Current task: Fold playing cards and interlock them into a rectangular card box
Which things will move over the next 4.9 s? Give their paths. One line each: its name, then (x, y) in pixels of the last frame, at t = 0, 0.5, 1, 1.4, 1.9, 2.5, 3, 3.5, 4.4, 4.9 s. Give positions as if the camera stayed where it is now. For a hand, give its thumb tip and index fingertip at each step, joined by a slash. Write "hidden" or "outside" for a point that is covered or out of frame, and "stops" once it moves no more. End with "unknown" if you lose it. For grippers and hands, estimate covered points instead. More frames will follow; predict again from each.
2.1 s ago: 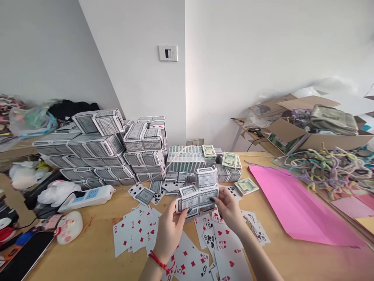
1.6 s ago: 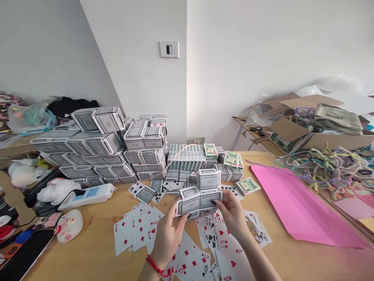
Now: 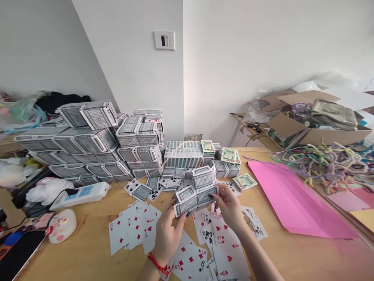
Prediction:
partly assembled playing-card box: (197, 193) (196, 192) (196, 192) (196, 192) (198, 193) (196, 195) (197, 195) (194, 193) (193, 200) (193, 196)
left hand: (185, 215)/(185, 205) (185, 215)/(185, 207) (185, 215)/(185, 207) (185, 215)/(184, 212) (185, 215)/(187, 205) (179, 212)/(183, 209) (179, 214)/(183, 208) (180, 211)/(181, 205) (200, 232)/(193, 204) (190, 220)/(187, 199)
right hand: (214, 194)/(213, 189) (214, 193)/(213, 188) (214, 193)/(213, 189) (212, 193)/(211, 188) (212, 196)/(214, 196) (214, 199)/(216, 202) (214, 199)/(214, 202) (214, 198)/(212, 188) (199, 226)/(210, 189) (201, 222)/(210, 188)

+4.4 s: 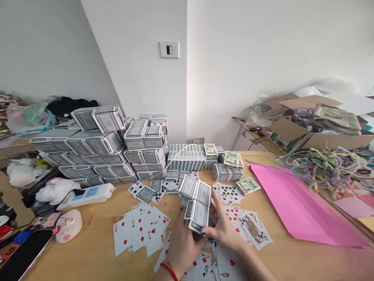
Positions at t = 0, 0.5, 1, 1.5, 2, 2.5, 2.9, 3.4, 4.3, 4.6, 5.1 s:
partly assembled playing-card box: (196, 202) (197, 198) (198, 195) (198, 194) (198, 197) stops
left hand: (204, 234)/(197, 206) (194, 222)/(191, 201) (197, 215)/(201, 222) (198, 214)/(204, 222) (189, 220)/(197, 215) (193, 226)/(198, 217) (188, 221)/(191, 215) (188, 212)/(188, 218) (190, 222)/(191, 216) (191, 225)/(194, 221) (190, 223)/(187, 209)
right hand: (203, 229)/(213, 191) (205, 225)/(213, 191) (204, 225)/(213, 191) (204, 225)/(213, 190) (204, 227)/(212, 191) (204, 228)/(210, 192) (203, 228)/(208, 194) (203, 225)/(208, 196) (203, 226)/(208, 198) (200, 216)/(207, 199) (200, 219)/(207, 198)

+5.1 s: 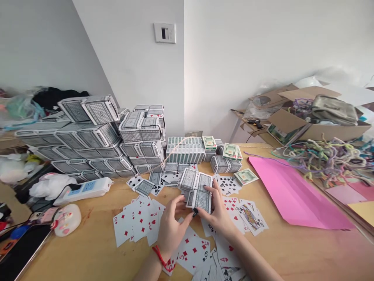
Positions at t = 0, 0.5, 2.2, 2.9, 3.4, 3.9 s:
partly assembled playing-card box: (197, 190) (197, 190) (187, 198) (185, 196) stops
left hand: (189, 214)/(187, 200) (177, 212)/(181, 201) unknown
right hand: (199, 210)/(206, 189) (204, 211)/(210, 184) (199, 206)/(199, 204) (199, 201)/(198, 200) (199, 202)/(196, 195) (197, 203)/(193, 194)

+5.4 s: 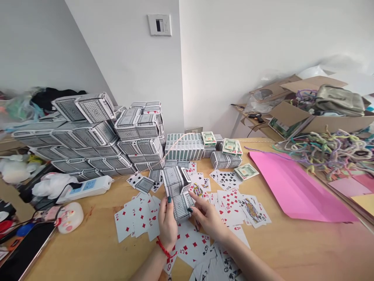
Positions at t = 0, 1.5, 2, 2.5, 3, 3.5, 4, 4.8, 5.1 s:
partly assembled playing-card box: (178, 194) (194, 202) (189, 202) (186, 200) (186, 201) (184, 201) (182, 200) (180, 202) (177, 203)
left hand: (170, 199)/(174, 193) (187, 206)/(193, 197) (191, 198)/(189, 179) (183, 189)/(182, 191) (184, 198)/(189, 188) (175, 195)/(178, 190) (173, 196)/(175, 192) (173, 197)/(178, 179) (171, 199)/(176, 177)
right hand: (191, 207)/(188, 193) (203, 207)/(210, 179) (199, 201)/(196, 181) (195, 198)/(189, 179) (198, 199)/(194, 180) (201, 199)/(197, 183) (202, 199)/(198, 182) (198, 201)/(194, 181) (196, 204)/(191, 182)

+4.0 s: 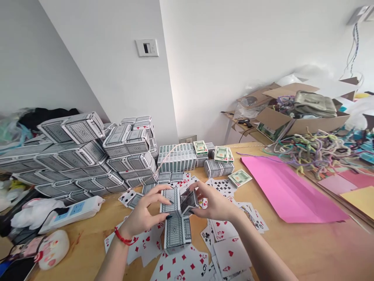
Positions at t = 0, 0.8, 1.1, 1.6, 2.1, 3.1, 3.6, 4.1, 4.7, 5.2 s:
partly assembled playing-card box: (176, 217) (173, 219) (171, 221) (171, 223) (170, 222) (170, 222) (169, 221) (168, 221) stops
left hand: (166, 213)/(168, 209) (167, 214)/(171, 194) (164, 217)/(168, 192) (165, 221)/(172, 189) (165, 217)/(172, 191) (168, 210)/(170, 189) (161, 216)/(157, 183) (161, 210)/(164, 187) (160, 209)/(163, 193) (159, 208)/(164, 199)
right hand: (196, 213)/(191, 195) (192, 216)/(187, 195) (190, 220)/(184, 196) (191, 219)/(184, 194) (191, 219)/(184, 195) (190, 221)/(182, 195) (190, 221)/(183, 196) (188, 221)/(182, 196) (185, 217)/(183, 196) (183, 221)/(183, 198)

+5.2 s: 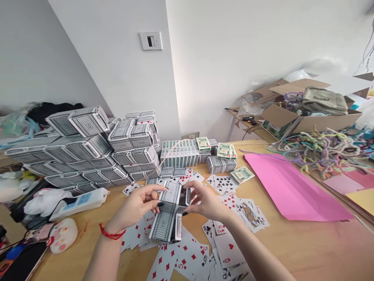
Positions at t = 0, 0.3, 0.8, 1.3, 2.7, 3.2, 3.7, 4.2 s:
left hand: (162, 200)/(166, 191) (163, 202)/(168, 197) (163, 202)/(169, 199) (160, 202)/(165, 201) (167, 193)/(159, 202) (168, 194)/(159, 202) (168, 196)/(163, 204) (170, 195)/(167, 202)
right hand: (185, 213)/(185, 191) (186, 214)/(187, 192) (183, 205)/(186, 190) (183, 212)/(185, 190) (180, 210)/(183, 186) (183, 206)/(181, 184) (185, 198)/(186, 181) (185, 199)/(185, 182)

